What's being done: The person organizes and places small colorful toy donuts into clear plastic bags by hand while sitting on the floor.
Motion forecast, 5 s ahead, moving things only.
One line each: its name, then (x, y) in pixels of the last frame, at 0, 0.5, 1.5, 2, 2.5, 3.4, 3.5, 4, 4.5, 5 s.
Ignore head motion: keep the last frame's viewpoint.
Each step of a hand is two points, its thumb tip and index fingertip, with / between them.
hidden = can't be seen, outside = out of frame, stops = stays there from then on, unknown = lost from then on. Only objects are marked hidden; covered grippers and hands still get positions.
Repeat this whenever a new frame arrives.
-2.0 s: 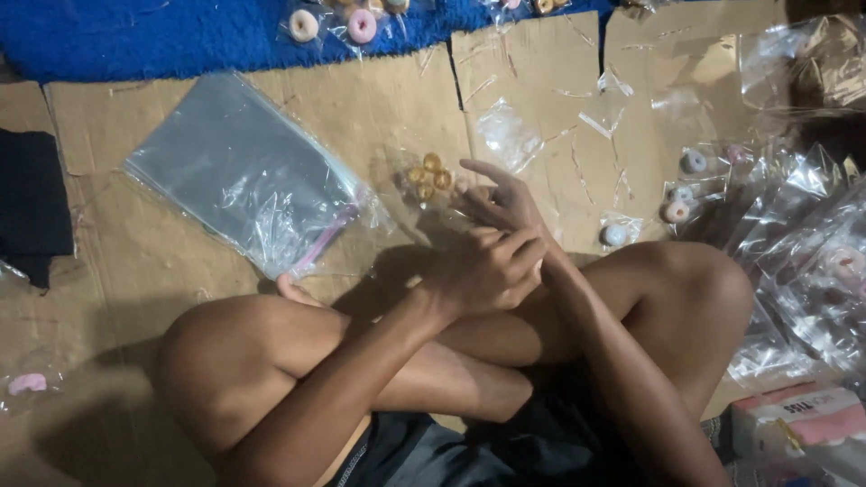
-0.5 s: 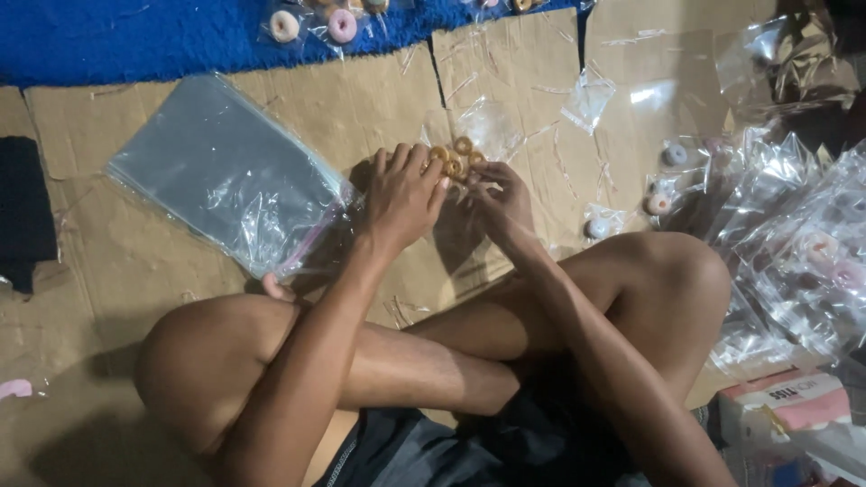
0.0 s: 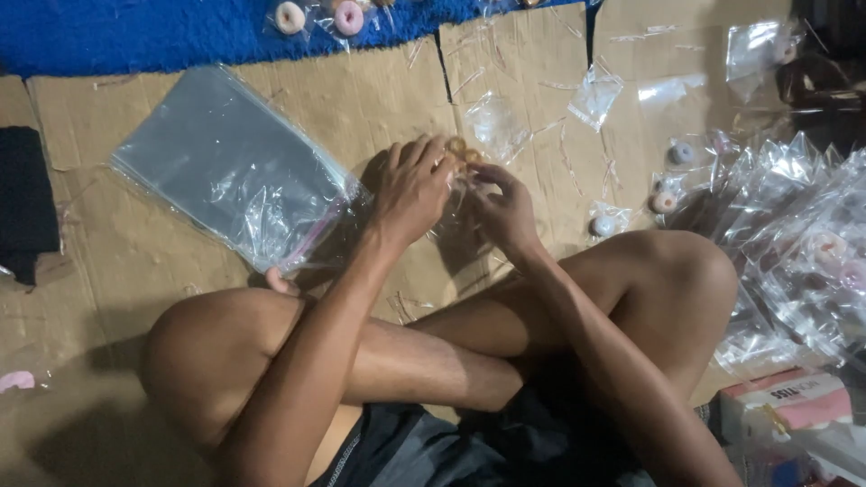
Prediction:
clear plastic packing bag: (467, 189) (456, 184) (445, 187) (440, 185) (443, 187) (424, 193) (425, 191) (469, 147) stops
small packet of brown donuts: (459, 153) (451, 139) (423, 137) (424, 136) (460, 79) stops
left hand: (448, 177)/(448, 156) (445, 160)/(448, 114) (412, 146)/(394, 106) (421, 159)/(410, 120) (393, 129)/(374, 91) (391, 155)/(363, 123) (384, 157)/(356, 141) (410, 123)/(389, 78) (408, 122)/(390, 82) (410, 124)/(392, 94)
right hand: (467, 192)/(466, 168) (467, 205)/(456, 147) (457, 207)/(439, 158) (464, 211)/(436, 155) (457, 216)/(442, 180) (528, 161)/(518, 155) (524, 82)/(520, 72) outside outside (540, 3)/outside

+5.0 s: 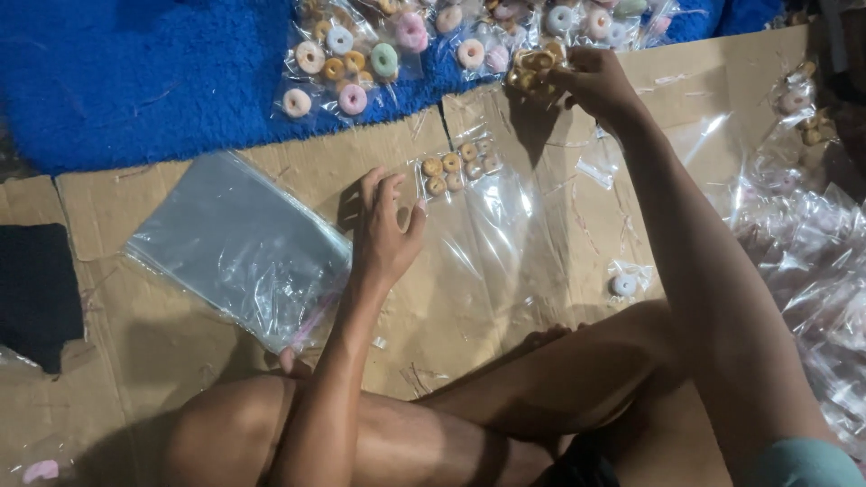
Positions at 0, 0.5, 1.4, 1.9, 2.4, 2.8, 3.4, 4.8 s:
clear plastic packing bag: (480, 227) (473, 217) (478, 230) (479, 234) (476, 249) (455, 234) (452, 224) (451, 236)
bunch of brown donut packets: (536, 70) (542, 93) (514, 330) (527, 297) (481, 267) (459, 244) (444, 219) (443, 247)
left hand: (421, 207)/(401, 178) (500, 283)/(476, 250) (487, 276)/(478, 274) (487, 278)/(488, 274) (499, 287)/(494, 289) (401, 230)/(401, 217) (417, 213)/(402, 193) (393, 212)/(388, 208)
right hand: (546, 76)/(550, 68) (525, 105)/(541, 90) (526, 315)/(516, 293) (530, 286)/(527, 268) (495, 276)/(491, 251) (466, 243)/(468, 242) (445, 226)/(451, 207) (459, 263)/(453, 241)

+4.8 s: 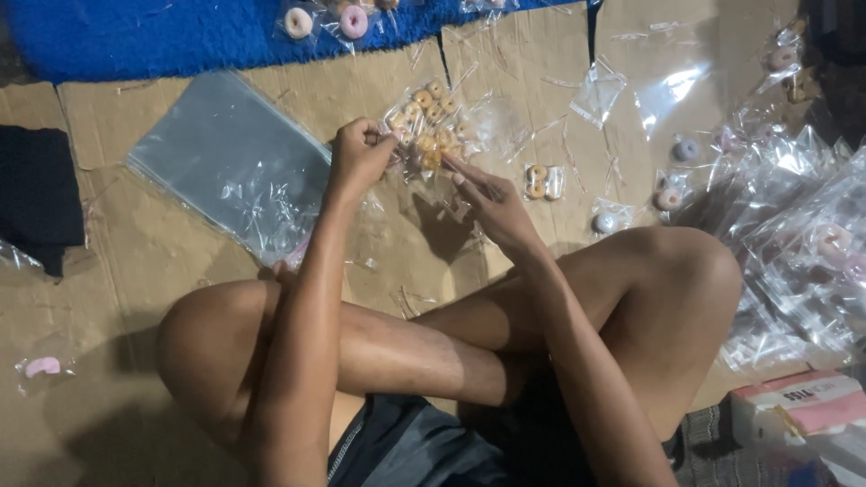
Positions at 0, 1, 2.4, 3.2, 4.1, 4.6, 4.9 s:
clear plastic packing bag: (447, 160) (441, 155) (433, 150) (439, 152) (431, 152) stops
bunch of brown donut packets: (436, 147) (436, 141) (421, 133) (428, 128) (418, 134) (418, 134) (396, 139)
left hand: (392, 139)/(388, 136) (365, 113)/(370, 104) (397, 143)/(388, 146) (375, 136)/(352, 114) (395, 134)/(381, 109) (456, 200)/(452, 194) (468, 202)/(462, 204)
right hand: (452, 177)/(447, 161) (451, 163)/(449, 156) (430, 195)/(423, 135) (436, 195)/(426, 161) (445, 210)/(442, 163) (436, 215)/(422, 172) (418, 188)/(386, 151)

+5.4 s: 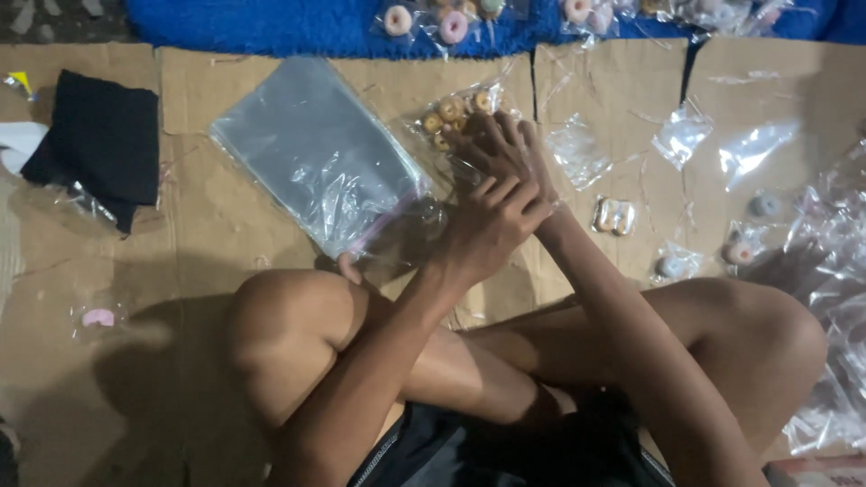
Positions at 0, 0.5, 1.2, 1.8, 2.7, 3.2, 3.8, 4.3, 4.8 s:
clear plastic packing bag: (484, 160) (485, 163) (486, 179) (492, 181) (498, 171) (490, 166) (498, 166) stops
bunch of brown donut packets: (453, 135) (446, 136) (505, 149) (531, 147) (555, 150) stops
small packet of brown donuts: (614, 216) (614, 216) (614, 216) (614, 216) (632, 226) (581, 257) (544, 246) (512, 206) (485, 163)
left hand: (533, 206)/(533, 209) (532, 215)/(532, 218) (469, 140)/(468, 98) (488, 153)/(483, 104) (519, 183)/(502, 134) (505, 248)/(504, 240) (526, 233)/(512, 243) (514, 250)/(499, 251) (522, 253)/(504, 255)
right hand: (473, 184)/(452, 150) (465, 166)/(450, 129) (480, 227)/(486, 174) (487, 220)/(497, 171) (620, 236)/(628, 193) (585, 267)/(585, 249) (533, 259)/(543, 245) (527, 262)/(517, 237) (503, 237)/(476, 195)

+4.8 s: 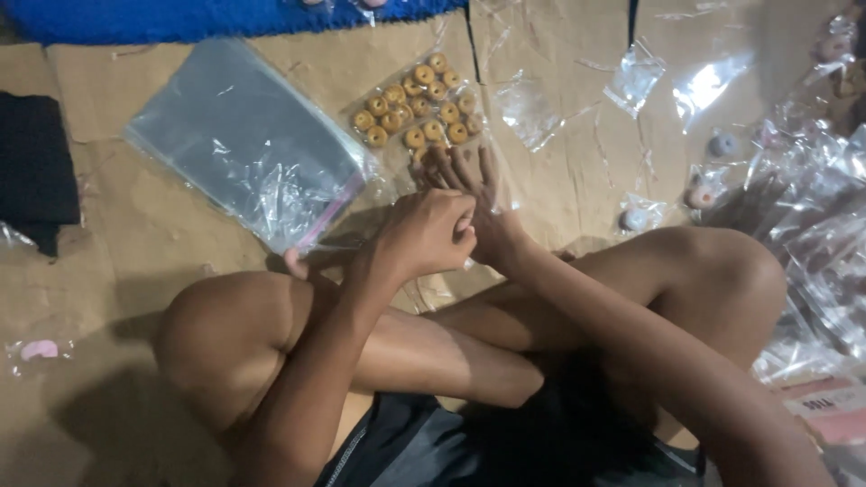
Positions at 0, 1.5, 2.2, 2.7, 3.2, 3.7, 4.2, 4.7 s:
clear plastic packing bag: (436, 146) (434, 125) (426, 116) (439, 134) (438, 133) (437, 136) (433, 127) (433, 130)
small packet of brown donuts: (425, 141) (412, 126) stops
small packet of brown donuts: hidden hidden hidden (611, 25) (666, 92) (463, 212) (448, 167) (432, 118)
wrapped hot pink donut: hidden hidden hidden (586, 81) (604, 183) stops
left hand: (468, 230)/(450, 234) (455, 229)/(447, 185) (455, 199)/(450, 194) (459, 206)/(464, 195) (450, 211)/(447, 208) (459, 197)/(449, 201) (453, 197)/(457, 181) (447, 212)/(454, 196)
right hand: (455, 215)/(421, 174) (610, 4)/outside unknown

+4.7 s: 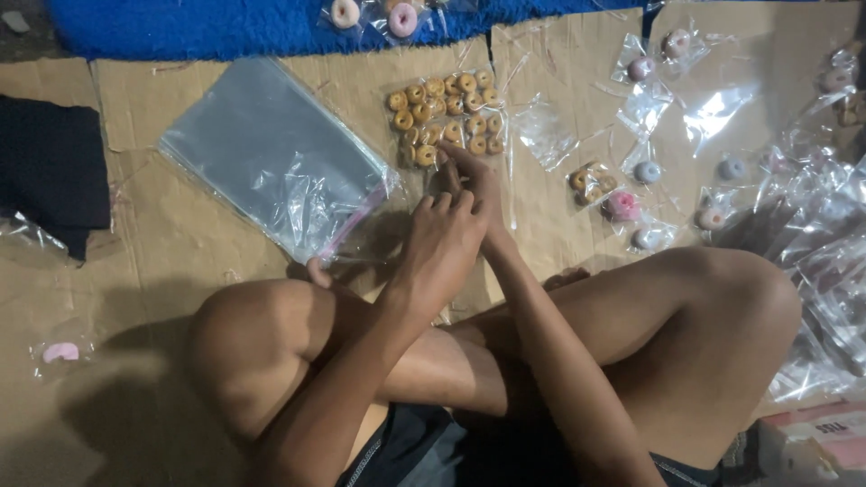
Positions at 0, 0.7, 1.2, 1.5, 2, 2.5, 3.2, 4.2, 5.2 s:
clear plastic packing bag: (453, 152) (455, 157) (454, 161) (460, 174) (448, 167) (457, 161) (460, 164) (463, 152) (463, 152)
small packet of brown donuts: (591, 183) (591, 183) (591, 183) (591, 183) (574, 176) (503, 260) (503, 223) (498, 164) (498, 164)
left hand: (466, 233)/(473, 217) (478, 225)/(483, 211) (467, 173)/(460, 161) (451, 164)/(453, 131) (459, 229)/(473, 198) (471, 227)/(468, 230) (492, 215)/(483, 218) (434, 91)/(423, 110) outside
right hand: (440, 154)/(438, 142) (438, 192)/(439, 140) (454, 201)/(448, 179) (500, 301)/(467, 263) (576, 188)/(588, 157) (498, 271)/(497, 258) (493, 273)/(487, 236) (502, 307)/(492, 274) (500, 291)/(503, 246)

